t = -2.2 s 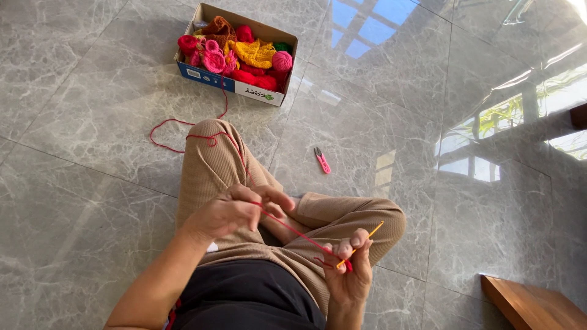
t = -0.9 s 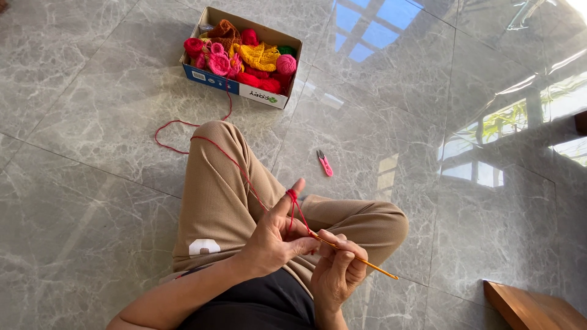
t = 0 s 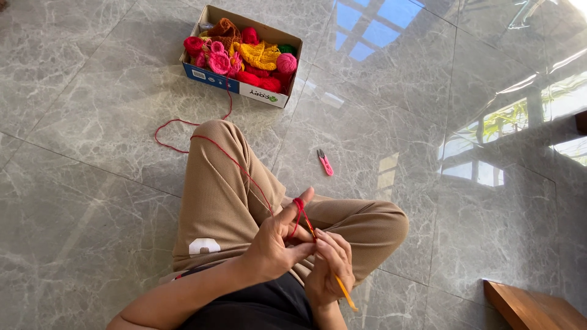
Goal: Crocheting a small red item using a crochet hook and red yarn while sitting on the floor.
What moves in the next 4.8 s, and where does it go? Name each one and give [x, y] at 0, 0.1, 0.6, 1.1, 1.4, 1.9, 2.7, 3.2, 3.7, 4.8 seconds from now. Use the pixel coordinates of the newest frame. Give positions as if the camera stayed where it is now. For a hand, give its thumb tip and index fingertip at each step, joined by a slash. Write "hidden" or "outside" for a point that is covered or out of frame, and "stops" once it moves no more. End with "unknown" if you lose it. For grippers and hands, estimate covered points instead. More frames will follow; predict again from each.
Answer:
gold crochet hook: [332, 267] [325, 266] [353, 262] [353, 252] [353, 270] [351, 251] [351, 244] [355, 257] [354, 251] [349, 253]
small red crochet piece with working yarn: [313, 237] [317, 236] [306, 251] [305, 247] [305, 248] [307, 248] [326, 248] [325, 244] [320, 239] [313, 241]
left hand: [317, 250]/[311, 189] [315, 252]/[311, 192] [300, 271]/[331, 221] [299, 255]/[325, 219] [300, 252]/[325, 219] [301, 249]/[305, 233] [304, 239]/[313, 191] [319, 257]/[313, 195] [314, 253]/[316, 194] [304, 244]/[309, 209]
right hand: [320, 249]/[319, 245] [315, 249]/[315, 245] [354, 266]/[338, 255] [354, 254]/[339, 244] [348, 271]/[338, 257] [358, 254]/[341, 246] [358, 247]/[344, 241] [352, 257]/[342, 246] [355, 253]/[343, 242] [347, 251]/[337, 243]

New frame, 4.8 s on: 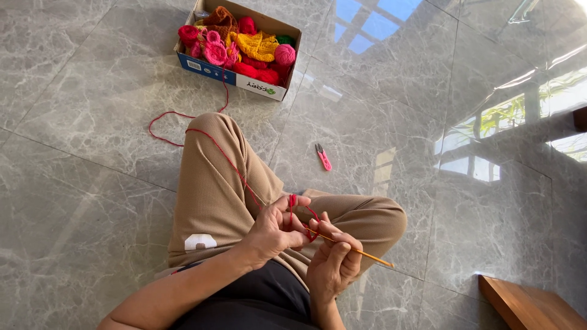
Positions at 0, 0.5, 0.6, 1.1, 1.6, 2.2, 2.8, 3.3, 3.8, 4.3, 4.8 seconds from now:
gold crochet hook: [349, 248] [350, 252] [350, 252] [335, 266] [328, 262] [347, 258] [334, 257] [345, 248] [336, 260] [344, 250] [341, 257]
left hand: [303, 238]/[309, 203] [297, 240]/[304, 201] [295, 240]/[304, 200] [299, 236]/[304, 201] [306, 238]/[311, 196] [304, 238]/[310, 202] [314, 243]/[303, 184] [307, 238]/[301, 175] [313, 241]/[311, 184] [305, 239]/[313, 188] [298, 236]/[307, 200]
right hand: [347, 246]/[336, 237] [343, 251]/[331, 242] [341, 250]/[329, 242] [324, 255]/[320, 247] [320, 246]/[319, 245] [340, 257]/[334, 247] [325, 245]/[321, 241] [340, 244]/[335, 235] [329, 243]/[328, 240] [338, 247]/[334, 237] [332, 249]/[330, 242]

